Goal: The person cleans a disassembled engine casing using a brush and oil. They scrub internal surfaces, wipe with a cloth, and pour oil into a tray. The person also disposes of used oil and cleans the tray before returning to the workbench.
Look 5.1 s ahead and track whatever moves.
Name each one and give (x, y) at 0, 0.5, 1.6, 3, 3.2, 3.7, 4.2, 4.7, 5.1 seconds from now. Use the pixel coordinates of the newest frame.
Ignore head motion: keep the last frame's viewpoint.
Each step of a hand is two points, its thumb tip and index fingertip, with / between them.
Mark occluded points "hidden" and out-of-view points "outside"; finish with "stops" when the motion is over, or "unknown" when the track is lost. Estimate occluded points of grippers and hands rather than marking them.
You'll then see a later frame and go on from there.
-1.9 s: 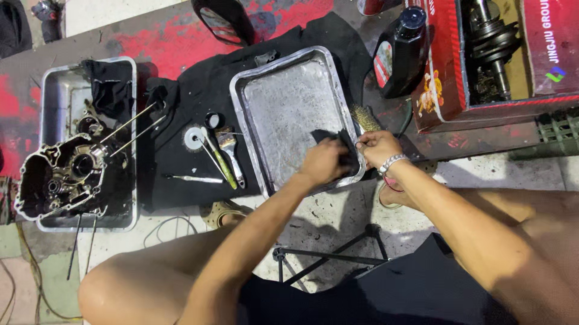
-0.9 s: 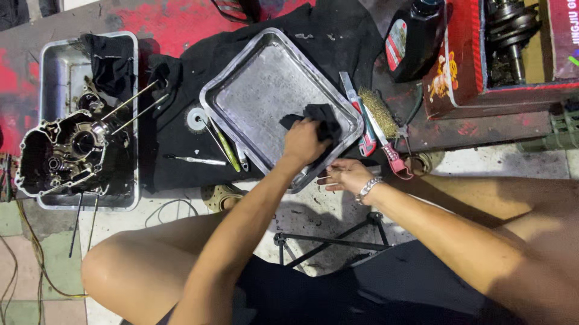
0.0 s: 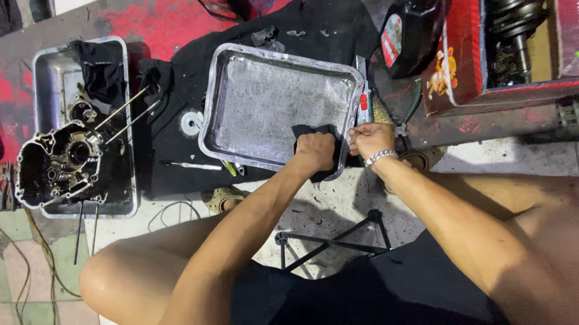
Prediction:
shallow rectangular metal tray: (280, 110) (283, 113) (278, 117) (277, 95) (276, 94) (274, 99) stops
small black rag: (317, 146) (319, 141) (251, 78) (309, 56) (346, 57) (359, 100) (324, 71) (347, 100) (326, 160)
left hand: (325, 159)/(325, 150) (321, 169)/(325, 150) (245, 68)/(241, 69) (310, 57)/(301, 41) (355, 61)/(347, 47) (342, 127)/(350, 113) (304, 67)/(301, 60) (245, 136)/(242, 145) (247, 142)/(252, 154)
right hand: (352, 133)/(350, 133) (347, 131)/(349, 135) (348, 130)/(347, 130) (342, 131)/(342, 134) (344, 131)/(343, 134) (349, 131)/(348, 131) (354, 104)/(361, 96) (354, 113)/(342, 96) (335, 174)/(319, 159)

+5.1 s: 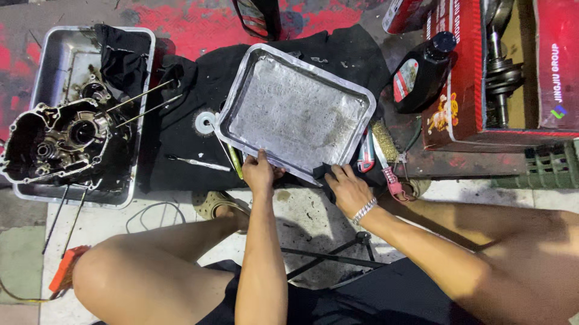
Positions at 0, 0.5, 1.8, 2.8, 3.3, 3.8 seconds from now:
small black rag: (327, 177) hidden (295, 75) (327, 153) (195, 58) (203, 67)
larger black cloth: (123, 58) (123, 58) (123, 58) (123, 58) (123, 58) (126, 46)
left hand: (261, 148)/(264, 160) (261, 148)/(267, 154) (272, 155)/(270, 154) (334, 170)/(314, 131) (189, 72)/(172, 45) (126, 56)/(94, 40)
right hand: (342, 188)/(328, 173) (312, 171)/(308, 168) (291, 90)/(289, 78) (349, 137)/(337, 135) (336, 157)/(330, 154) (344, 163)/(343, 156)

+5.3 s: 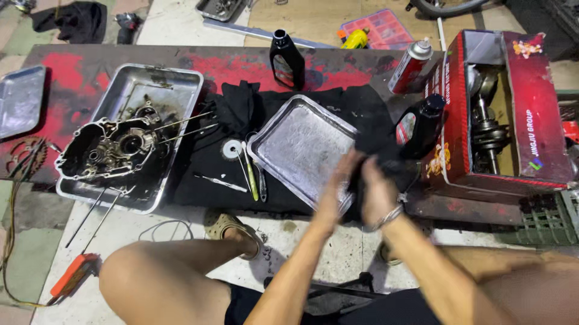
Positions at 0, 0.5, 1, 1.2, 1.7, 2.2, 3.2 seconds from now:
shallow rectangular metal tray: (308, 153) (308, 153) (308, 153) (308, 153) (319, 152) (319, 147) (309, 151)
larger black cloth: (385, 167) (367, 168) (286, 202) (283, 178) (303, 128) (349, 152) (343, 150)
left hand: (320, 173)/(340, 158) (358, 224)/(358, 210) (254, 174)/(259, 175) (254, 145)/(259, 148) (317, 133)/(297, 118) (361, 165)/(355, 164) (344, 166)/(346, 150)
right hand: (358, 172)/(360, 166) (368, 157)/(365, 168) (318, 266)/(309, 251) (345, 223)/(351, 217) (345, 199)/(365, 185) (348, 198)/(369, 176) (350, 192)/(366, 176)

